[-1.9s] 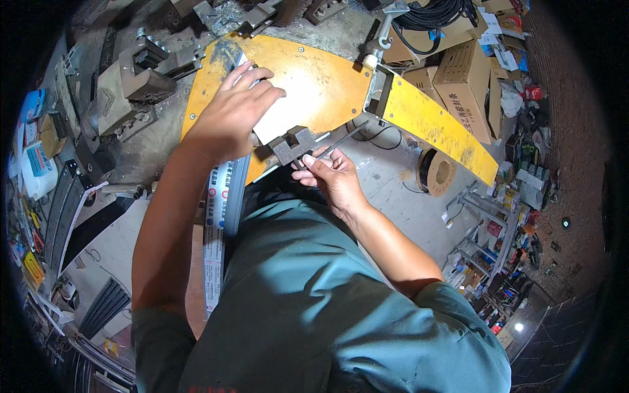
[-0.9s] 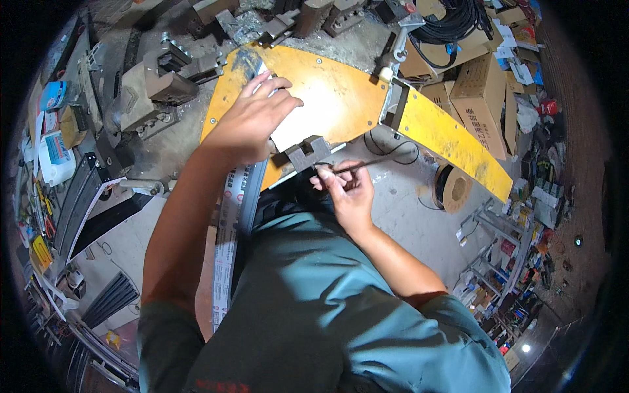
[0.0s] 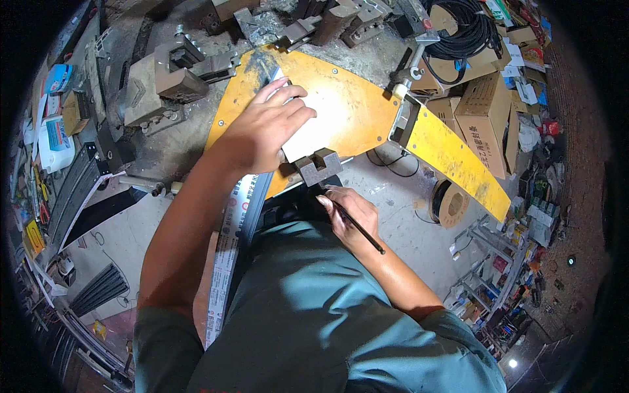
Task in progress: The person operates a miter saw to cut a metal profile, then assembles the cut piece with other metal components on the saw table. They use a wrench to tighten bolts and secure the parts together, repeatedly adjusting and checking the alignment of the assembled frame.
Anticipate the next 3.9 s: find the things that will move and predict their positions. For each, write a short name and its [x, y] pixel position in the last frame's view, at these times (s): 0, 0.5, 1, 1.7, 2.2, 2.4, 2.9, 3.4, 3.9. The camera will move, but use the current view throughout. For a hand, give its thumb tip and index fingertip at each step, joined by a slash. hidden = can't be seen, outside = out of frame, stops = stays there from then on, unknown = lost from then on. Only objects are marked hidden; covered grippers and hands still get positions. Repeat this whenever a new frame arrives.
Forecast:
long black hex key: [352, 221] [359, 174] [366, 200] [355, 119] [332, 103] stops
small hex key: hidden hidden hidden hidden hidden hidden [151, 91] [317, 49] [353, 102]
metal profile with printed white film: [242, 204] [242, 205] [243, 206] [243, 207] [250, 211] [256, 210] [257, 213] [245, 197] [242, 200]
left hand: [280, 135]/[310, 115] [277, 138]/[311, 112] [276, 136]/[312, 111] [278, 134]/[311, 113] [287, 140]/[317, 114] [283, 149]/[316, 111] [279, 146]/[328, 107] [280, 140]/[311, 107] [276, 138]/[309, 107]
right hand: [323, 200]/[331, 196] [336, 178]/[333, 181] [328, 192]/[334, 194] [352, 156]/[358, 145] [338, 118]/[341, 112] [206, 95]/[204, 84] [156, 91]/[155, 87] [326, 45]/[320, 48] [358, 101]/[354, 101]

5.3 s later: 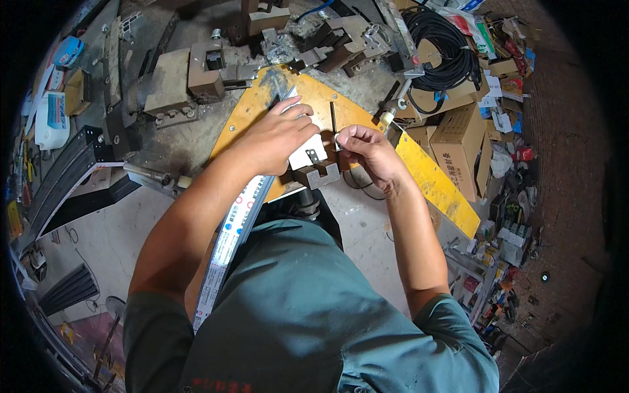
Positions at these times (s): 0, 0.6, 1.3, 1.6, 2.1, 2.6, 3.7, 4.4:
small hex key: [337, 141] [307, 157] [299, 159] [297, 158] [309, 144] [317, 152] stops
right hand: [340, 138]/[338, 140] [309, 158]/[309, 158] [303, 166]/[325, 154] [303, 166]/[326, 152] [307, 150]/[326, 144] [317, 154]/[326, 155] [318, 155]/[327, 152] [314, 155]/[320, 153]

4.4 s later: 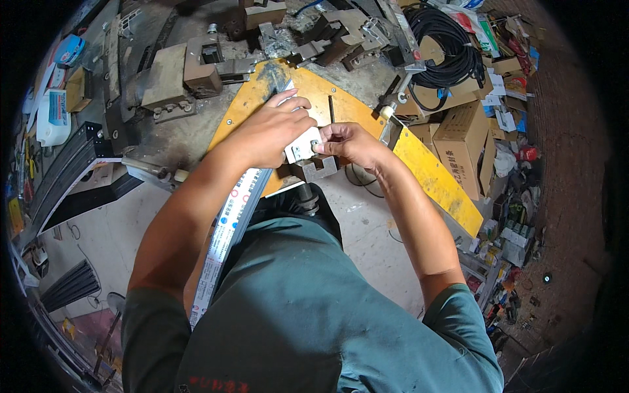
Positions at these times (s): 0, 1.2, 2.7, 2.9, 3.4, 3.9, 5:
small hex key: [316, 145] [315, 133] [297, 149] stops
metal profile with printed white film: [241, 201] [238, 201] [238, 162] [236, 183] stops
left hand: [280, 142]/[312, 126] [280, 143]/[312, 124] [250, 170]/[235, 152] [259, 179]/[258, 178] [267, 164]/[274, 176] [265, 161]/[272, 170] [244, 170]/[258, 183]
right hand: [313, 149]/[318, 148] [313, 132]/[315, 145] [293, 151]/[288, 155] [295, 148]/[288, 150] [295, 147]/[291, 149] [294, 159]/[295, 159] [296, 150]/[290, 153]

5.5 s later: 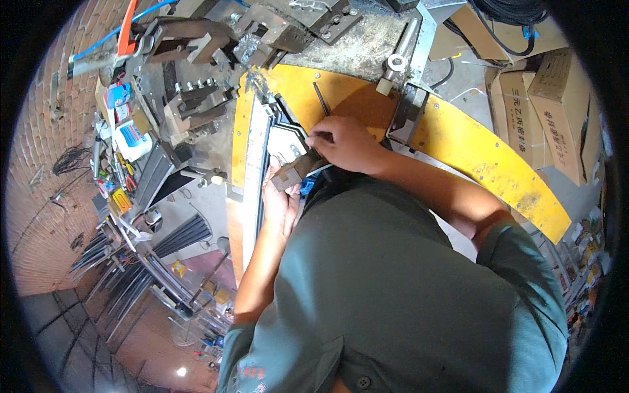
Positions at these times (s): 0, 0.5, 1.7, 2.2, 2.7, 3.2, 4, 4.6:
long black hex key: [321, 100] [330, 108] [353, 163] [333, 176] [333, 175] [335, 173] [369, 173] [425, 177]
left hand: [269, 161]/[282, 174] [279, 147]/[291, 156] [286, 134]/[299, 143] [287, 135]/[302, 140] [287, 135]/[302, 139] [285, 135]/[299, 140] [288, 134]/[300, 136] [291, 167]/[301, 157]
right hand: [310, 141]/[317, 139] [344, 138]/[355, 131] [330, 173]/[335, 166] [318, 186]/[322, 185] [319, 183]/[326, 185] [320, 181]/[320, 178] [342, 167]/[345, 162] [395, 171]/[396, 167]

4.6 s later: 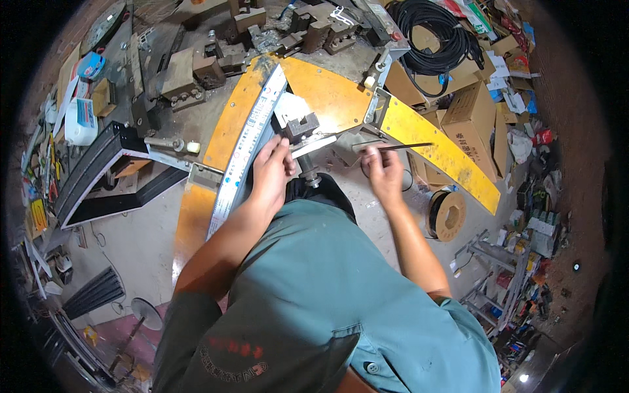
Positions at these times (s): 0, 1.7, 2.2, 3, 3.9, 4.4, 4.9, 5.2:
long black hex key: [398, 147] hidden hidden [374, 145] [345, 145] [343, 141] [341, 143] [334, 153]
metal profile with printed white film: [243, 152] [212, 129] [239, 153] stops
left hand: [284, 139]/[290, 136] [243, 132]/[227, 120] [263, 118]/[246, 108] [312, 158]/[319, 165] [304, 142]/[314, 146] [308, 143]/[315, 149] [293, 148]/[298, 152] [268, 147]/[273, 144]

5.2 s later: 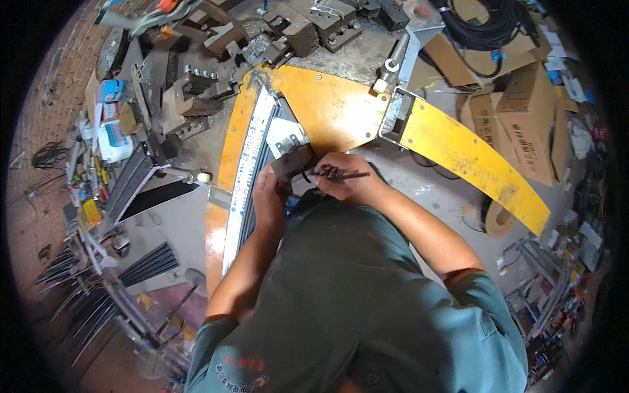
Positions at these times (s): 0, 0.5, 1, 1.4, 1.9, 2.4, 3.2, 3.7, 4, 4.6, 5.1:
long black hex key: [339, 177] [306, 203] [306, 208] [313, 196] [315, 180] [338, 168] [350, 164] [334, 169] [341, 167] [330, 175] [328, 176]
left hand: [274, 169]/[282, 162] [255, 170]/[276, 178] [253, 171]/[268, 181] [257, 161]/[270, 169] [280, 145]/[290, 145] [278, 140]/[294, 139] [275, 144]/[289, 141] [276, 144]/[288, 139] [281, 142]/[291, 135] [286, 146]/[298, 140] [284, 150]/[294, 143]
right hand: [316, 183]/[323, 177] [298, 200]/[298, 188] [300, 203]/[300, 181] [301, 193]/[302, 188] [307, 180]/[319, 181] [310, 173]/[323, 174] [319, 163]/[322, 183] [353, 158]/[340, 171] [368, 167]/[355, 159] [339, 183]/[350, 166] [340, 181]/[342, 168]

